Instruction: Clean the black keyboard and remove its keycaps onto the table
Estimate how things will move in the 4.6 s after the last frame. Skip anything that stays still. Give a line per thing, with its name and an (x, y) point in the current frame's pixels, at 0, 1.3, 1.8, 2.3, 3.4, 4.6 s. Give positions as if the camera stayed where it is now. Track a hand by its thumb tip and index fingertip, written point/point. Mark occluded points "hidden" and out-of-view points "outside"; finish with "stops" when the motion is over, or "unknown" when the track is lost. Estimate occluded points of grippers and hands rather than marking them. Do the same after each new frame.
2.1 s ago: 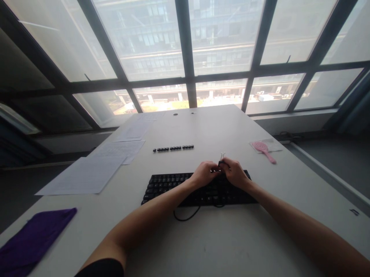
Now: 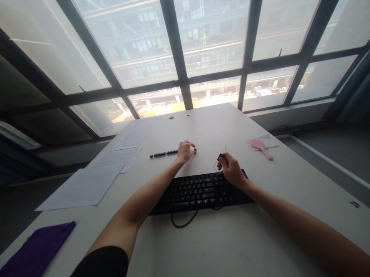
wire keycap puller with black handle: (221, 157) (225, 155) (222, 159) (218, 164) (225, 157) (225, 155)
black keycap: hidden hidden hidden hidden (219, 165) (199, 150)
left hand: (196, 151)/(196, 148) (203, 153)/(206, 151) (213, 166)/(221, 168) (214, 169)/(220, 172) (222, 170)/(224, 162) (199, 152)/(201, 151)
right hand: (220, 158)/(220, 161) (224, 155)/(224, 160) (222, 161)/(222, 165) (220, 166)/(219, 171) (224, 158)/(224, 161) (224, 156)/(224, 160)

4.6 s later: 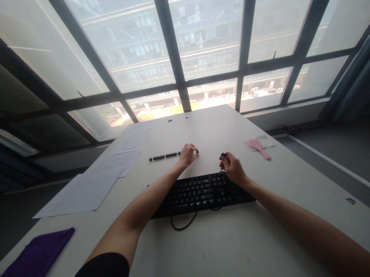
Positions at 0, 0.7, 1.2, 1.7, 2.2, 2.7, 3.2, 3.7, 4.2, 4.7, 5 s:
wire keycap puller with black handle: (223, 156) (222, 157) (222, 157) (225, 155) (220, 165) (222, 165) (226, 158) (227, 157) (228, 153) (225, 154) (225, 155)
black keycap: hidden hidden hidden hidden hidden hidden (221, 168) (220, 166) (210, 161) (199, 159) (198, 159)
left hand: (198, 154)/(199, 153) (195, 151)/(196, 149) (195, 151)/(195, 149) (215, 165)/(221, 165) (216, 173)/(221, 175) (224, 176)/(222, 174) (225, 173)/(221, 173) (222, 170)/(222, 161) (212, 161)/(212, 159) (200, 159)/(201, 158) (199, 160)/(197, 157)
right hand: (222, 157)/(222, 162) (221, 158)/(222, 162) (221, 158)/(222, 163) (225, 157)/(225, 161) (222, 166)/(223, 170) (224, 167)/(223, 171) (226, 159)/(226, 162) (226, 158)/(226, 161) (227, 155)/(228, 159) (225, 157)/(226, 160) (225, 157)/(225, 161)

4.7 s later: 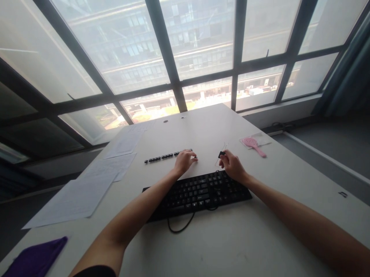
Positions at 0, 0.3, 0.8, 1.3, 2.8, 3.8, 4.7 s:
wire keycap puller with black handle: (221, 154) (221, 154) (220, 156) (220, 157) (220, 157) (220, 155) (210, 153)
black keycap: (195, 159) (194, 159) (195, 154) (193, 150) stops
left hand: (197, 160)/(197, 158) (195, 160)/(194, 157) (196, 155)/(196, 154) (194, 151)/(194, 150) (188, 153)/(188, 152) (152, 167)/(156, 166) (143, 204)/(149, 196)
right hand: (221, 156)/(222, 160) (221, 157)/(221, 160) (220, 158)/(221, 162) (220, 159)/(221, 163) (219, 159)/(221, 164) (219, 157)/(221, 161) (208, 150)/(207, 157)

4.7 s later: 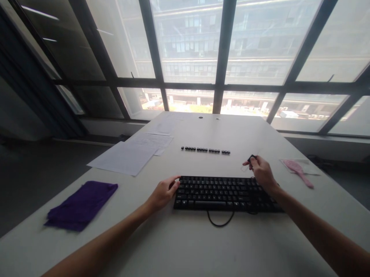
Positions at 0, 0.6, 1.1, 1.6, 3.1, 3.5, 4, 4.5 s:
wire keycap puller with black handle: (251, 159) (221, 141) (220, 142) (224, 135) (181, 175) (185, 171) (186, 168) (189, 166)
black keycap: hidden hidden hidden hidden hidden (182, 180) (181, 179) (174, 169)
left hand: (180, 182)/(182, 177) (178, 180)/(181, 177) (178, 180)/(180, 176) (178, 180)/(180, 177) (183, 184)/(183, 184) (182, 182)/(183, 182) (182, 182)/(181, 175) (176, 169)/(176, 168)
right hand: (250, 156)/(246, 162) (221, 141)/(220, 144) (219, 142)/(220, 145) (224, 135)/(222, 138) (182, 178)/(183, 182) (186, 175)/(185, 179) (185, 172)/(185, 175) (187, 168)/(187, 171)

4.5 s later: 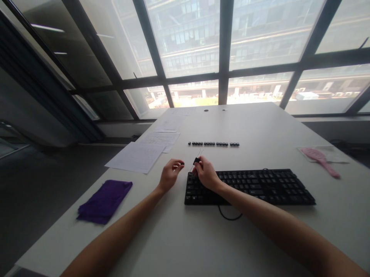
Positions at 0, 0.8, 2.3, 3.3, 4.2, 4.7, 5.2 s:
wire keycap puller with black handle: (197, 161) (195, 162) (206, 155) (202, 165) (202, 167) (205, 166) (202, 168)
black keycap: (182, 164) (187, 146) stops
left hand: (184, 164)/(184, 163) (190, 147)/(187, 143) (188, 154)/(191, 151) (189, 176)/(193, 176) (191, 178)/(197, 177) (197, 180)/(197, 178) (195, 174)/(194, 170)
right hand: (195, 163)/(195, 165) (194, 165)/(195, 168) (205, 158)/(198, 153) (199, 168)/(197, 173) (200, 170)/(198, 173) (203, 167)/(201, 168) (201, 169)/(197, 171)

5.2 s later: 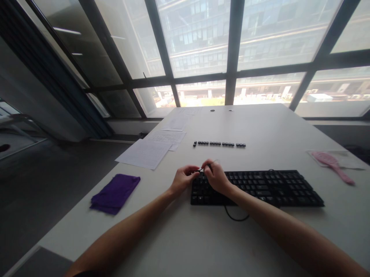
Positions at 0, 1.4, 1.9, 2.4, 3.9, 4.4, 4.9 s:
black keycap: (200, 171) (196, 152) (197, 146) stops
left hand: (201, 173)/(200, 169) (197, 154)/(198, 152) (198, 146)/(199, 145) (197, 146)/(198, 143) (200, 146)/(190, 139) stops

